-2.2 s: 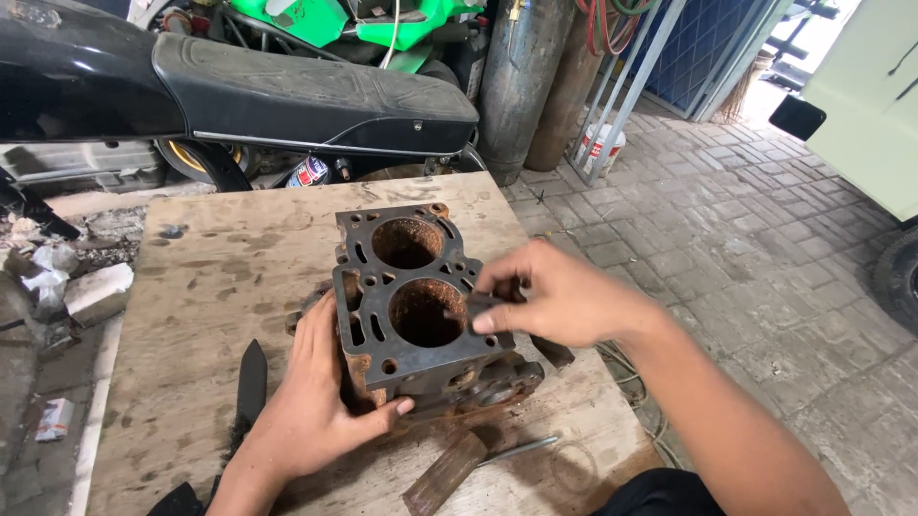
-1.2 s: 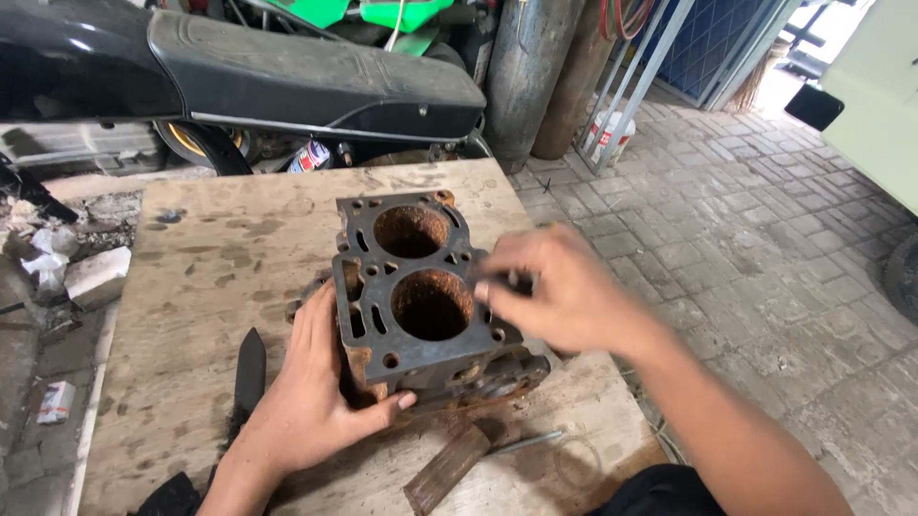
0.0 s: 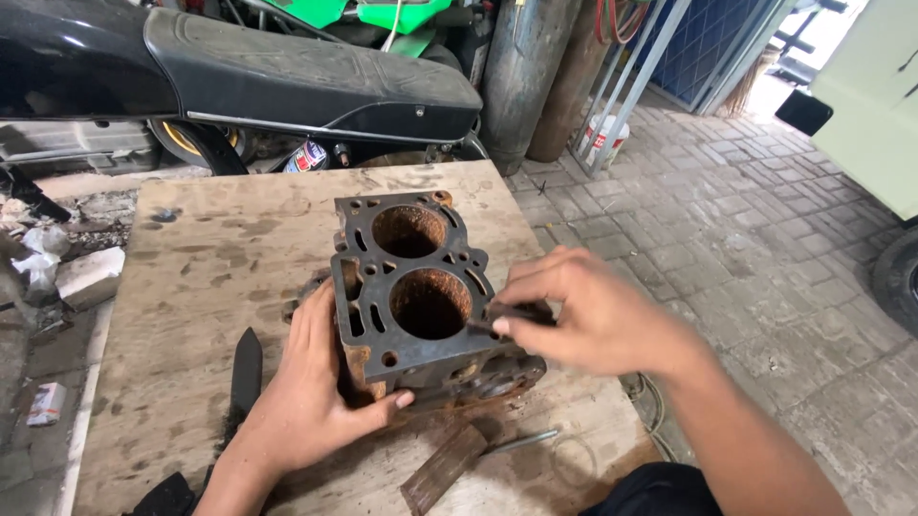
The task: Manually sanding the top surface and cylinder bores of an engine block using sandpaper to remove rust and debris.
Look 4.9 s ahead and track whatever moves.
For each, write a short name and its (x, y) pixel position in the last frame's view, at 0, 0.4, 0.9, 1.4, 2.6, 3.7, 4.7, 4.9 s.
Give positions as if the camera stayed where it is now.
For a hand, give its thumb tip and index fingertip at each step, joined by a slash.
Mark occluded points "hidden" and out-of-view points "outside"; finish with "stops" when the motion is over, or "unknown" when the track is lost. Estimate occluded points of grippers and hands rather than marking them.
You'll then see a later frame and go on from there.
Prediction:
rolled piece of sandpaper: (516, 315) (518, 319) (475, 344) (463, 340) (458, 344) (386, 268) (509, 430) (449, 458)
black cloth rag: (165, 499) (165, 499) (165, 499) (165, 499) (165, 499) (165, 499) outside outside
left hand: (410, 391)/(348, 275) (408, 393)/(350, 277) (408, 395)/(351, 276) (407, 397)/(355, 276) (408, 396)/(354, 276) (409, 394)/(352, 279) outside outside
right hand: (496, 326)/(483, 316) (494, 328)/(482, 332) (455, 354)/(444, 353) (448, 351)/(431, 348) (440, 355)/(428, 354) (368, 275)/(364, 275) (492, 466)/(477, 450) (472, 483)/(469, 465)

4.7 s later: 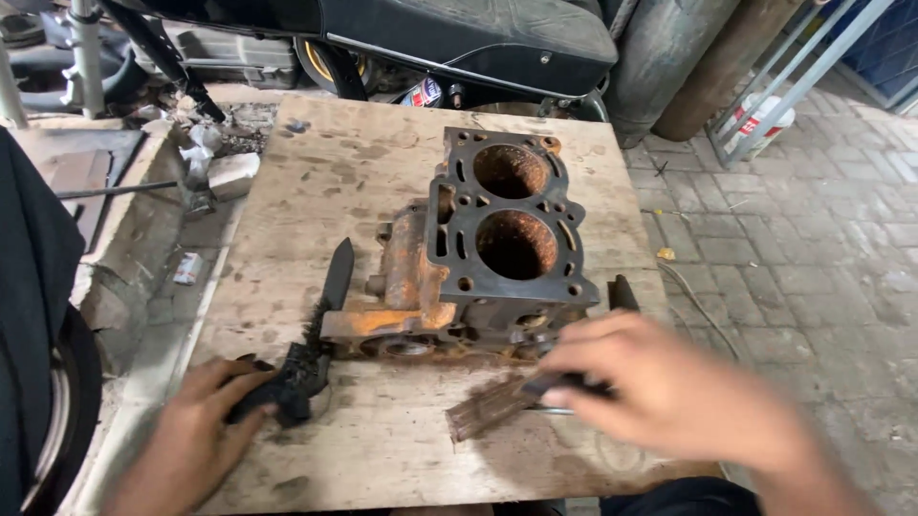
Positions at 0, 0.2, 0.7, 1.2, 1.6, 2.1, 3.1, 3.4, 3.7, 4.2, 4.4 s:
rolled piece of sandpaper: (567, 384) (501, 396) (501, 418) (501, 441) stops
black cloth rag: (275, 390) (231, 367) (538, 447) (513, 374) (605, 376) (718, 174) (458, 191) (485, 273) (688, 254) (552, 216) (545, 223)
left hand: (272, 408)/(273, 370) (212, 351)/(212, 338) (440, 332)/(433, 368) (493, 338)/(486, 314) (459, 368)/(415, 264) (433, 328)/(418, 261) (488, 334)/(426, 211) (475, 333)/(429, 215) (489, 334)/(426, 212) (475, 331)/(430, 216) (489, 335)/(427, 213)
right hand: (544, 403)/(532, 388) (519, 419)/(519, 404) (512, 406)/(524, 385) (564, 363)/(569, 329) (577, 367)/(575, 365) (641, 233)/(650, 213) (466, 211)/(463, 191) (534, 312)/(492, 295) (709, 223)/(667, 202) (453, 339)/(433, 256) (558, 335)/(524, 276)

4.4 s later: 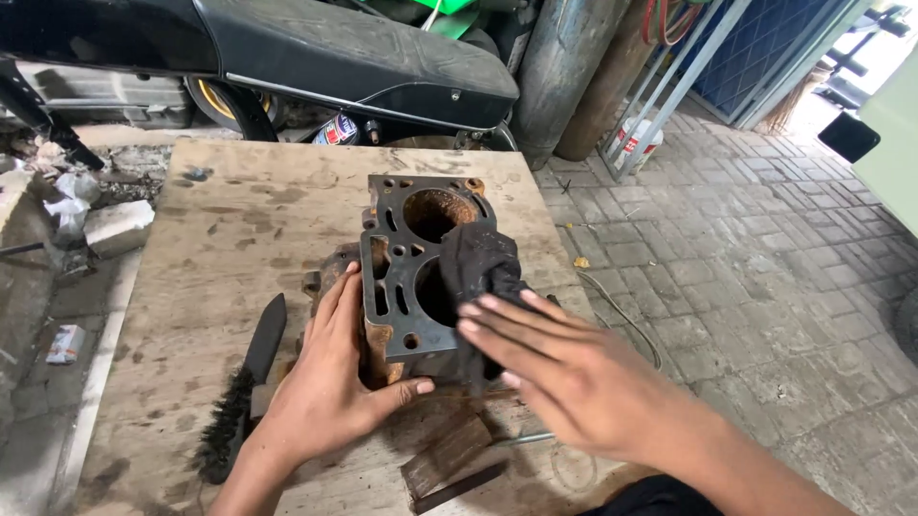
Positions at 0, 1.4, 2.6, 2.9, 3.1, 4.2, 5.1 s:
black cloth rag: (482, 287) (466, 293) (494, 313) (489, 285) (486, 284) (430, 247) (436, 276)
right hand: (503, 381)/(465, 330) (416, 405)/(393, 334) (534, 392)/(517, 324) (486, 348)/(488, 260) (479, 357)/(493, 266) (386, 319)/(383, 228) (407, 370)/(423, 275)

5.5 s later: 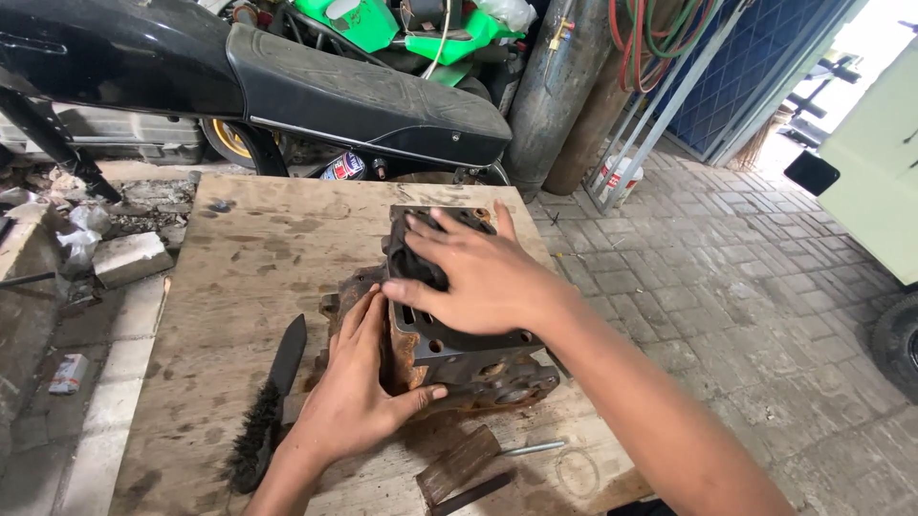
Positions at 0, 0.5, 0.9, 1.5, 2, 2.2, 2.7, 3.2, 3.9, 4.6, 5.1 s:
black cloth rag: (423, 261) (399, 233) (400, 226) (423, 209) (415, 190) (510, 156) (613, 140) (484, 165) (429, 197) (518, 237) (535, 369)
left hand: (446, 388)/(383, 286) (447, 385)/(381, 284) (448, 383)/(381, 285) (448, 380)/(381, 287) (442, 395)/(371, 292) (438, 393)/(372, 292) (440, 392)/(380, 291) (441, 403)/(381, 298) (441, 392)/(379, 294) (450, 386)/(381, 294) (504, 447)/(508, 401)
right hand: (385, 286)/(405, 231) (366, 250)/(396, 202) (383, 256)/(401, 209) (424, 236)/(420, 198) (443, 181)/(424, 190) (540, 117)/(534, 128) (658, 116)/(653, 103) (455, 212)/(449, 234) (429, 244)/(404, 218) (562, 353)/(538, 353) (546, 432)/(516, 445)

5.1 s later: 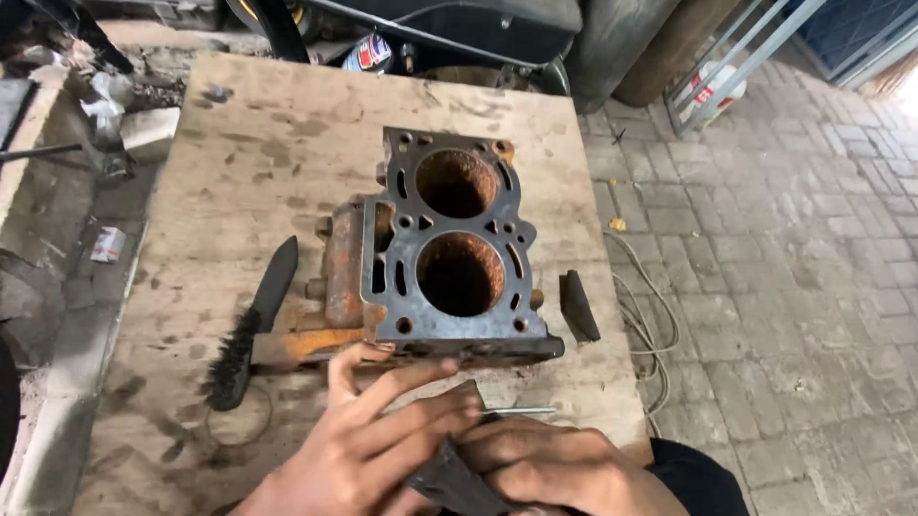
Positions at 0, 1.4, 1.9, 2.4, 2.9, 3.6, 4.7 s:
rolled piece of sandpaper: hidden (445, 458) (480, 454) (502, 438) (492, 425) stops
black cloth rag: (456, 480) (358, 444) (355, 454) (339, 433) (330, 427) stops
left hand: (447, 489)/(474, 419) (359, 455)/(378, 416) (336, 500)/(393, 413) (417, 513)/(432, 463) (470, 472)/(473, 455) (449, 426)/(439, 432) (482, 430)/(479, 421)
right hand: (499, 487)/(465, 485) (460, 479)/(445, 452) (478, 457)/(475, 432) (500, 443)/(503, 411) (496, 434)/(513, 403) (499, 434)/(510, 418) (508, 426)/(504, 417)

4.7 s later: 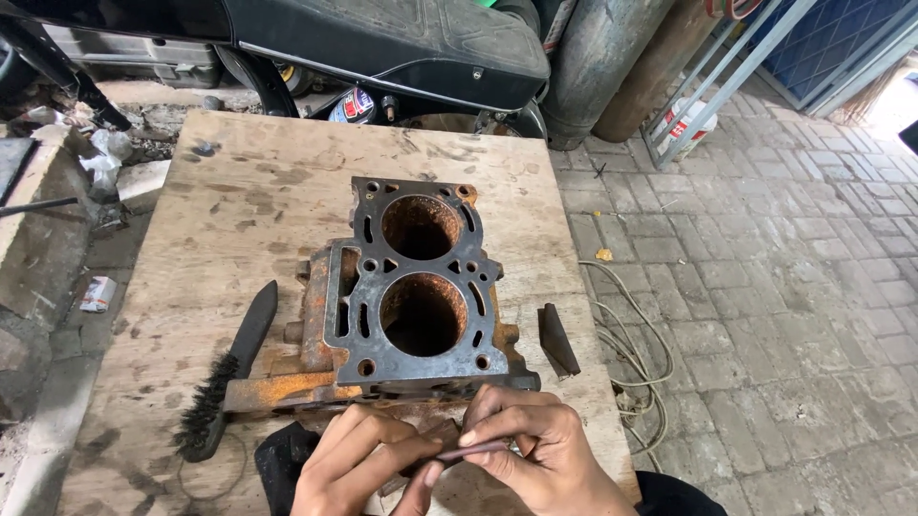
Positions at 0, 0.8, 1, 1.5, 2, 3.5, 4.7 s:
rolled piece of sandpaper: (459, 453) (465, 453) (473, 450) (461, 453) (463, 452) (446, 464) (450, 475)
left hand: (442, 457)/(442, 448) (462, 463)/(446, 457) (459, 457)/(457, 453) (448, 460)/(438, 466) (453, 462)/(436, 465) (449, 479)/(437, 474) (431, 485)/(434, 485)
right hand: (467, 453)/(462, 443) (470, 455)/(468, 440) (471, 451)/(467, 441) (474, 471)/(485, 399) (475, 470)/(486, 435) (469, 462)/(487, 462) (463, 484)/(460, 460)

